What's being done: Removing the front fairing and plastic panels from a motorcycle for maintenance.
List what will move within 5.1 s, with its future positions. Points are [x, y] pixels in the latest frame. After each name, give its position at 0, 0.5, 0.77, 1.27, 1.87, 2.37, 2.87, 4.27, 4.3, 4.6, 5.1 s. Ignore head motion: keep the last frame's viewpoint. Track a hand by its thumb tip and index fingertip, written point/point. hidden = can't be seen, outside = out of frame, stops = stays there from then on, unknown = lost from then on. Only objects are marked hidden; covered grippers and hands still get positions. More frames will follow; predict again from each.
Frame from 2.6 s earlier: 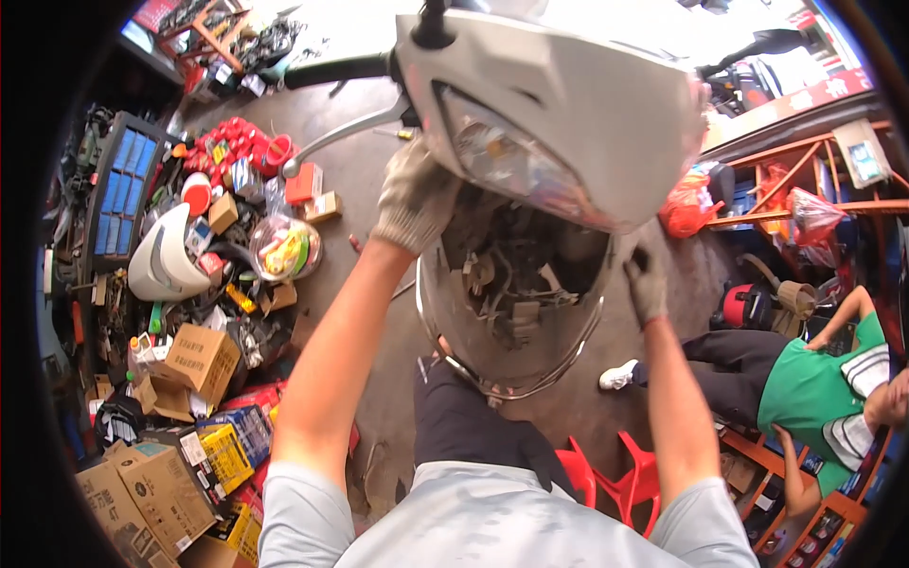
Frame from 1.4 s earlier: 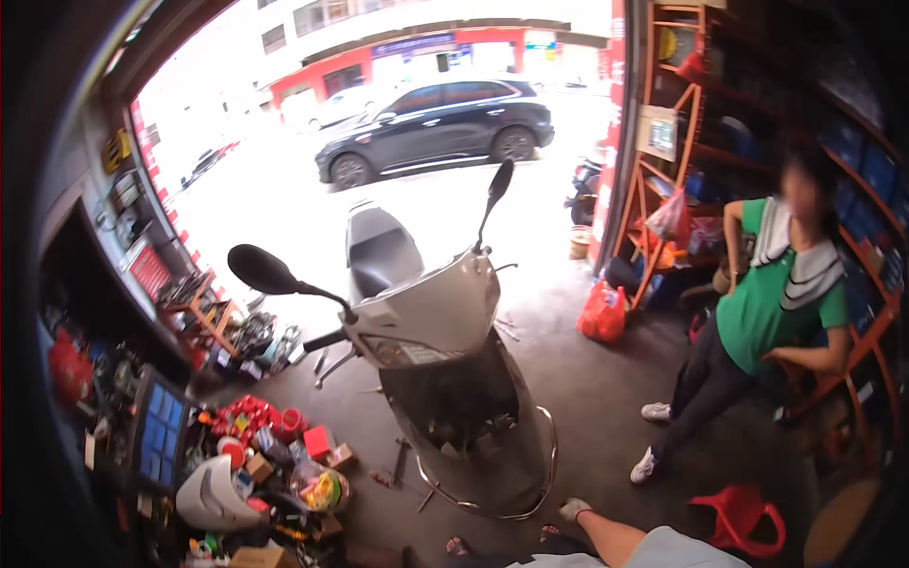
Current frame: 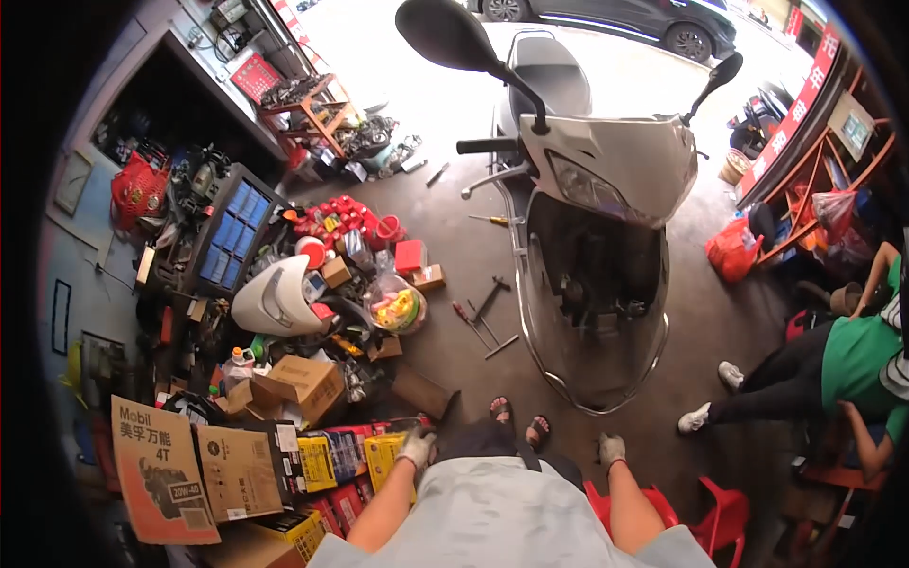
scooter handlebar with white headlight cowl and dashboard: [614, 163] [614, 163] [614, 163] [614, 163] [614, 163] [614, 163] [614, 163] [633, 162] stops
left hand: [442, 431]/[441, 428] [401, 428]/[403, 427] [384, 371]/[389, 373] [370, 266]/[373, 269] [401, 187]/[405, 189] [446, 149]/[449, 152] [468, 148]/[470, 152] [493, 180]/[497, 186] [497, 183]/[500, 189] [527, 204]/[532, 210] [547, 215]/[549, 224]
right hand: [601, 437]/[600, 438] [570, 420]/[567, 428] [545, 386]/[544, 394] [502, 352]/[507, 362] [468, 298]/[469, 308] [422, 289]/[426, 296] [402, 232]/[403, 236] [487, 253]/[505, 261] [483, 258]/[500, 266] [510, 241]/[519, 248] [556, 236]/[567, 255]

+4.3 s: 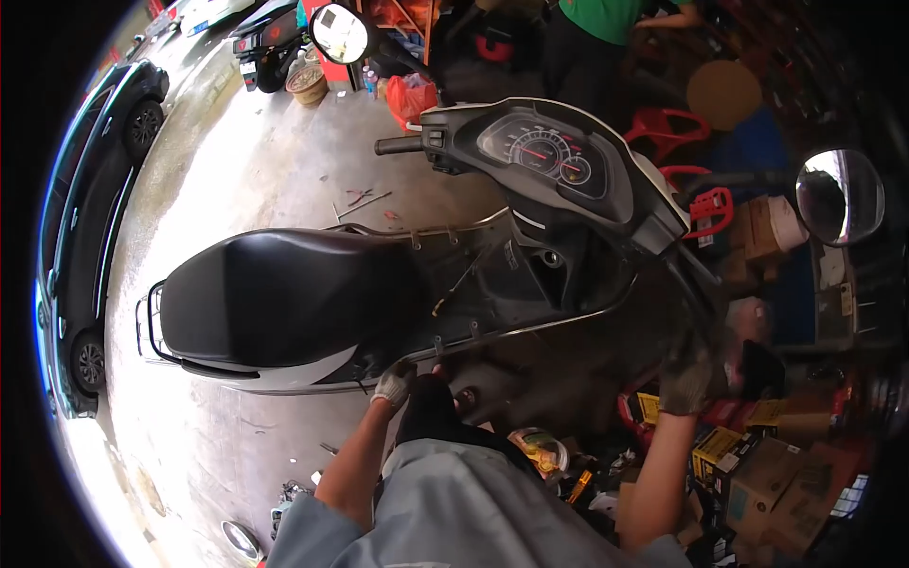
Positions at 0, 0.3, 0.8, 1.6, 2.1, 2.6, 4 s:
left hand: [416, 372]/[413, 367] [444, 328]/[442, 322] [476, 298]/[477, 296] [506, 223]/[511, 218] [504, 216]/[523, 211] [505, 215]/[520, 210] [569, 247]/[511, 203]
right hand: [696, 332]/[692, 316] [636, 320]/[634, 310] [579, 276]/[589, 265] [565, 272]/[572, 253] [572, 265]/[572, 246] [578, 271]/[570, 251] [578, 259]/[569, 253]

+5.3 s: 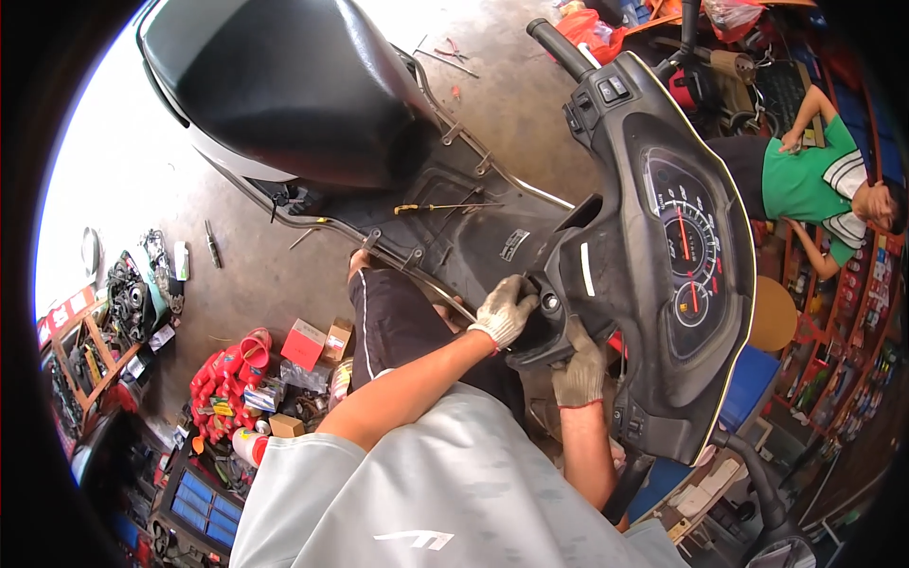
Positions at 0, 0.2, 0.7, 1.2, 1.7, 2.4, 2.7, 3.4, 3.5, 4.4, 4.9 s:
left hand: [538, 299]/[525, 287] [551, 300]/[532, 294] [555, 302]/[534, 296] [557, 304]/[537, 297] [558, 306]/[550, 313] [553, 306]/[539, 297] [557, 306]/[539, 293] stops
right hand: [571, 322]/[576, 310] [572, 321]/[576, 308] [572, 324]/[576, 310] [574, 328]/[578, 316] [557, 353]/[574, 323] [573, 328]/[584, 323] [580, 322]/[581, 317] stops

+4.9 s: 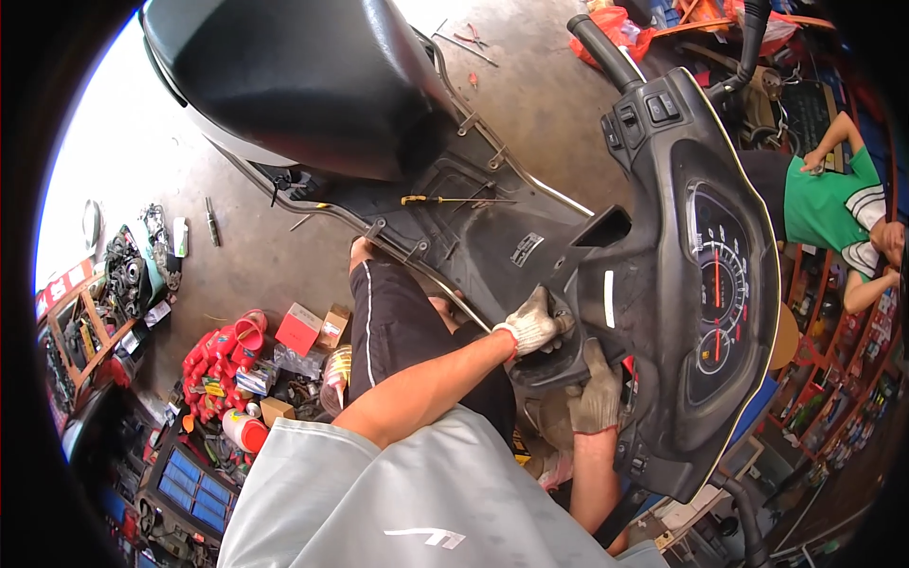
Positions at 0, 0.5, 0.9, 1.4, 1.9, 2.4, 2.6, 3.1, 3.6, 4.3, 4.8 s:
left hand: [571, 319]/[553, 307] [568, 321]/[552, 308] [560, 328]/[547, 312] [563, 333]/[552, 319] [558, 331]/[550, 317] [556, 331]/[548, 313] [556, 328]/[544, 307] [559, 329]/[547, 310] [563, 336]/[550, 324] [564, 343]/[554, 333] [556, 339]/[545, 330]
right hand: [593, 345]/[591, 336] [582, 383]/[588, 341] [567, 374]/[588, 342] [572, 362]/[592, 335] [577, 357]/[585, 342] [577, 352]/[587, 337] [587, 350]/[589, 339] [587, 356]/[592, 341] [598, 365]/[606, 356] [601, 383]/[609, 387] [591, 368]/[601, 371]

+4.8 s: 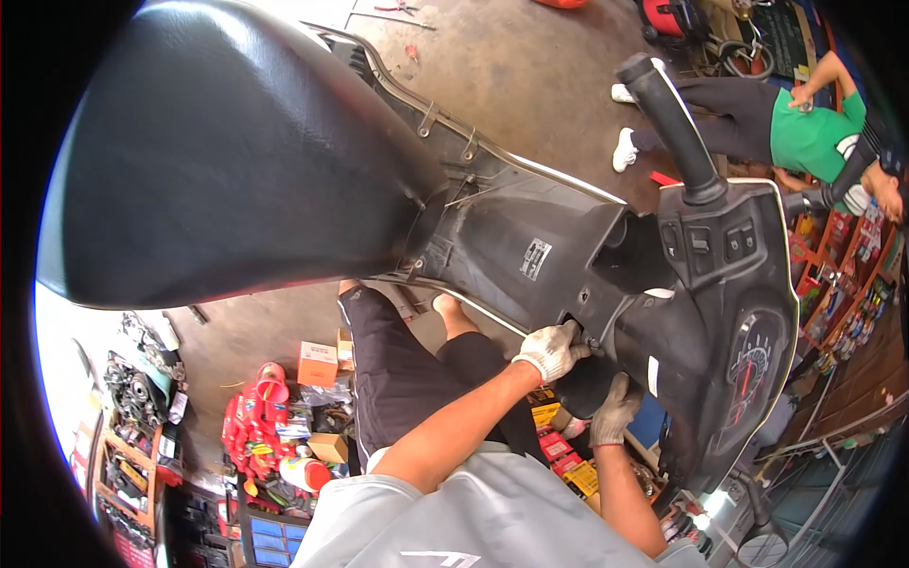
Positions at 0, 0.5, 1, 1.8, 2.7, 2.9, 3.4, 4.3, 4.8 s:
black plastic inner leg shield panel: [561, 277] [546, 271] [536, 268] [540, 213] [545, 250] [546, 246] [534, 286] [547, 273] [558, 264]
left hand: [585, 350]/[572, 338] [430, 301]/[420, 295] [442, 313]/[429, 301] [532, 332]/[530, 316] [543, 369]/[532, 353] [534, 371]/[525, 353] [531, 401]/[518, 413] [584, 358]/[568, 349] [597, 354]/[575, 343]
right hand: [622, 373]/[629, 367] [602, 367]/[616, 365] [601, 363]/[608, 351] [518, 420]/[515, 418] [526, 382]/[523, 379] [559, 372]/[553, 367] [610, 343]/[605, 341] [608, 333]/[605, 321] [564, 316]/[553, 308]

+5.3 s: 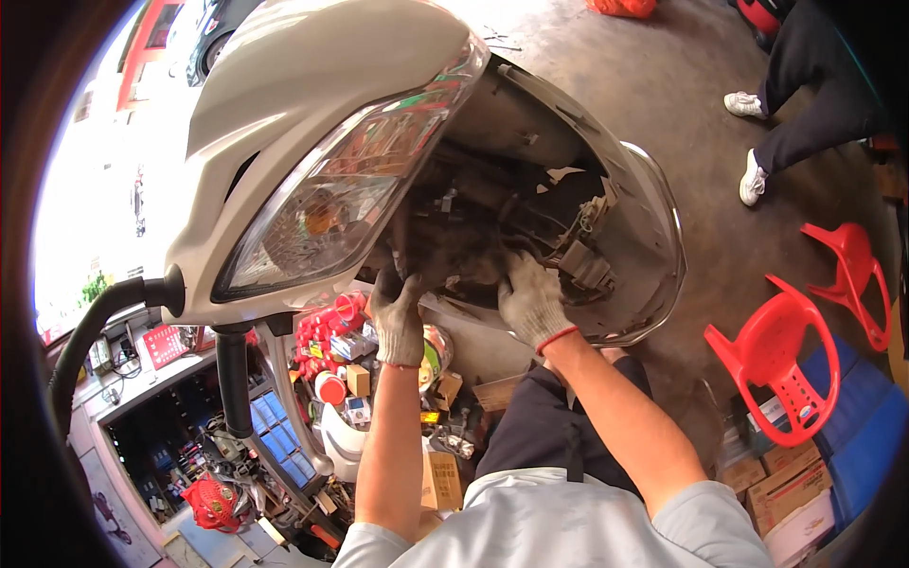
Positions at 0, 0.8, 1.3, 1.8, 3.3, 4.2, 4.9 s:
scooter handlebar with white headlight cowl and dashboard: [327, 163] [327, 163] [327, 163] [327, 163] [312, 157] [361, 138] [317, 167]
black plastic inner leg shield panel: [476, 192] [472, 186] [480, 186] [474, 199] [449, 230] stops
left hand: [414, 277]/[409, 259] [420, 279]/[417, 268] [422, 276]/[402, 252] [383, 293]/[369, 283] [214, 336]/[214, 319] [226, 247]/[240, 238] [282, 293]/[248, 288]
right hand: [505, 282]/[501, 255] [507, 289]/[501, 266] [521, 310]/[515, 287] [605, 373]/[601, 366] [674, 380]/[668, 376] [648, 408]/[646, 399] [679, 424]/[677, 421]

